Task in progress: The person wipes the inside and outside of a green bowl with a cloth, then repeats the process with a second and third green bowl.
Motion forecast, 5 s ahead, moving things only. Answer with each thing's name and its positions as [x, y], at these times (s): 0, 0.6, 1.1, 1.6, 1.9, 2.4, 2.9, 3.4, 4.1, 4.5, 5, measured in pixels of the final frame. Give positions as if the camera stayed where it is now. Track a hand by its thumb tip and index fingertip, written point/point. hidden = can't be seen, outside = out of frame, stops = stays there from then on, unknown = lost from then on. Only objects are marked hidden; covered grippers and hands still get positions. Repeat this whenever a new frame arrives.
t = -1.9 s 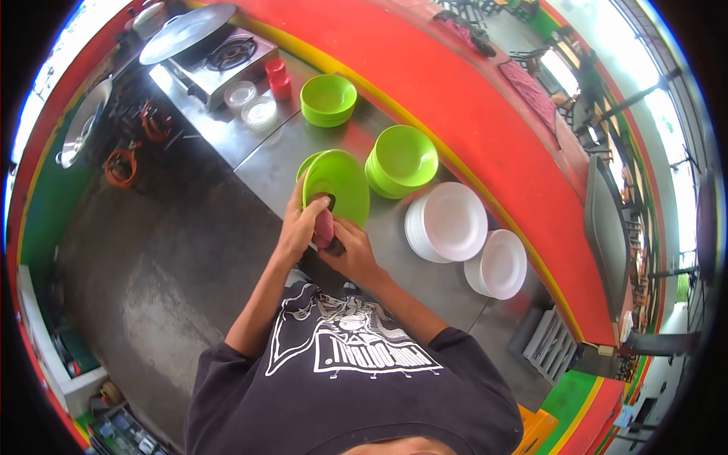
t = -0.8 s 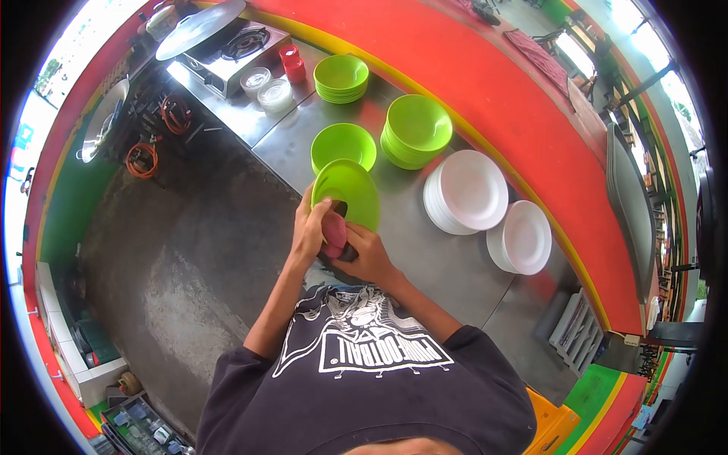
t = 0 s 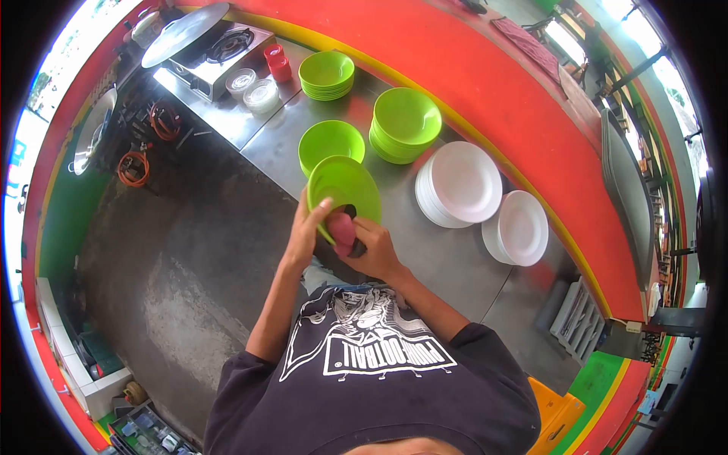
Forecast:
green plastic bowl: [345, 200] [358, 200] [364, 198] [365, 212] [373, 223] [351, 204] [355, 210] [371, 217] [367, 203] [367, 200] [329, 169]
pink and black cloth: [344, 231] [345, 234] [347, 232] [358, 243] [363, 235] [343, 233] [354, 217] [358, 224] [360, 230] [363, 226] [328, 195]
left hand: [322, 199]/[327, 180] [337, 202]/[341, 186] [340, 199]/[348, 185] [346, 196]/[356, 185] [354, 200]/[362, 197] [326, 186]/[340, 186] [337, 190]/[347, 192] [354, 195]/[360, 193] [344, 180]/[355, 180] [348, 188]/[352, 181] [308, 151]/[321, 151]
right hand: [339, 253]/[344, 231] [335, 254]/[342, 232] [335, 250]/[342, 222] [352, 250]/[356, 232] [358, 215]/[361, 199] [343, 258]/[337, 231] [360, 213]/[358, 199] [359, 216]/[361, 201] [358, 258]/[356, 232] [362, 252]/[362, 232] [326, 220]/[325, 201]

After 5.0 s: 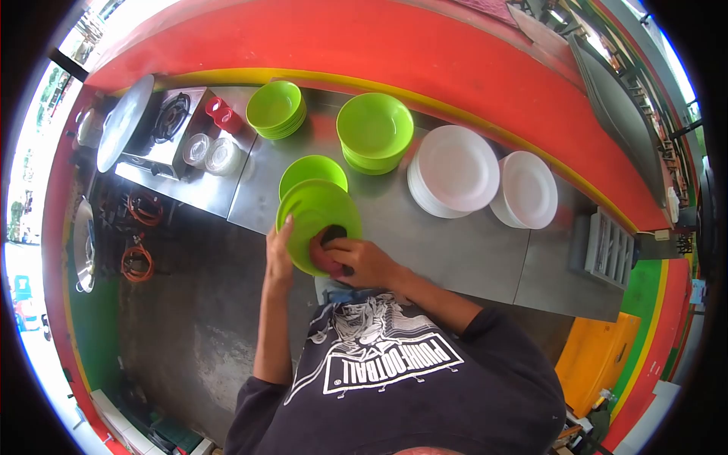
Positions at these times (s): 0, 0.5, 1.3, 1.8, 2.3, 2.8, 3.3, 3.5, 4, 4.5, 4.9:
green plastic bowl: [318, 225] [275, 201] [273, 187] [252, 196] [265, 187] [262, 190] [249, 208] [244, 214] [246, 187] [249, 208] [246, 207]
pink and black cloth: [328, 250] [285, 224] [258, 222] [266, 208] [256, 214] [288, 206] [248, 177] [236, 173] [270, 195] [237, 165] [223, 185]
left hand: [290, 218]/[303, 209] [246, 185]/[266, 184] [250, 190]/[263, 182] [229, 183]/[250, 183] [240, 177]/[257, 177] [227, 175]/[258, 174] [230, 179]/[248, 195] [228, 180]/[244, 199] [208, 178]/[232, 170] [225, 174]/[254, 180] [224, 178]/[250, 183]
right hand: [337, 274]/[328, 259] [289, 249]/[282, 230] [256, 235]/[253, 212] [265, 219]/[268, 199] [255, 241]/[253, 209] [269, 201]/[285, 170] [246, 199]/[251, 181] [238, 192]/[242, 173] [263, 224]/[267, 190] [233, 191]/[234, 169] [225, 210]/[222, 188]

